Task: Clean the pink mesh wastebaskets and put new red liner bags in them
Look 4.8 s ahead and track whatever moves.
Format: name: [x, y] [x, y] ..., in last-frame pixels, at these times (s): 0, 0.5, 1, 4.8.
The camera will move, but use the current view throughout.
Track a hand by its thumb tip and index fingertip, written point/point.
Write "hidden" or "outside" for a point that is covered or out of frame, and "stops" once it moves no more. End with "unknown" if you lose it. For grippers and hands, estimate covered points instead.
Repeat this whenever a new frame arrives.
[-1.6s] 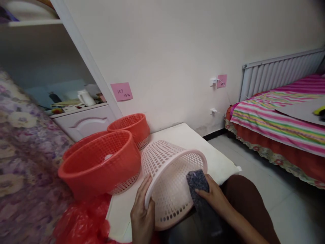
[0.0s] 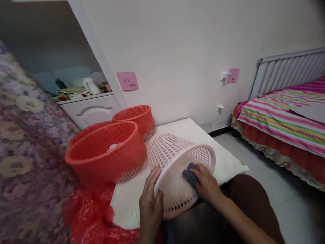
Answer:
pink mesh wastebasket: [178, 171] [180, 167] [178, 175] [165, 169]
gray cleaning cloth: [191, 176] [175, 208] [226, 173] [230, 166]
left hand: [156, 190]/[160, 170] [158, 188]/[161, 167] [156, 183]/[154, 166] [145, 187]/[129, 172]
right hand: [199, 185]/[188, 173] [173, 209]/[167, 196] [227, 173]/[224, 159] [221, 160]/[224, 153]

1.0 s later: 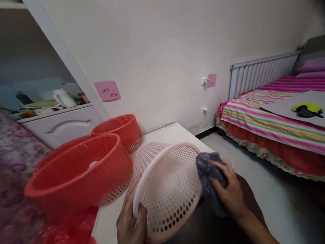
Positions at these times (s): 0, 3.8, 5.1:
pink mesh wastebasket: [167, 187] [152, 183] [163, 170]
gray cleaning cloth: [211, 178] [218, 167] [220, 171]
left hand: [141, 202]/[139, 183] [126, 211]/[109, 195] [142, 201]/[134, 190]
right hand: [212, 177]/[208, 163] [209, 162]/[211, 155] [191, 178]/[189, 164]

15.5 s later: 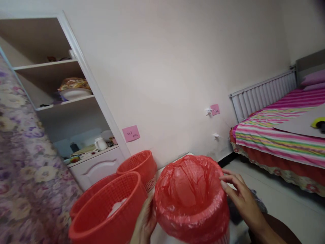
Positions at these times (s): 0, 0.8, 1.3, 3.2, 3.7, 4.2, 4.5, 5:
pink mesh wastebasket: [193, 207] [194, 212] [195, 209] hidden hidden [196, 203] [197, 206] [200, 207]
red plastic liner bag: [191, 197] [192, 198] [193, 196] hidden hidden [195, 198] [195, 200] [197, 202]
right hand: [222, 182]/[219, 182] [214, 172]/[210, 168] [215, 171]/[211, 170] unknown

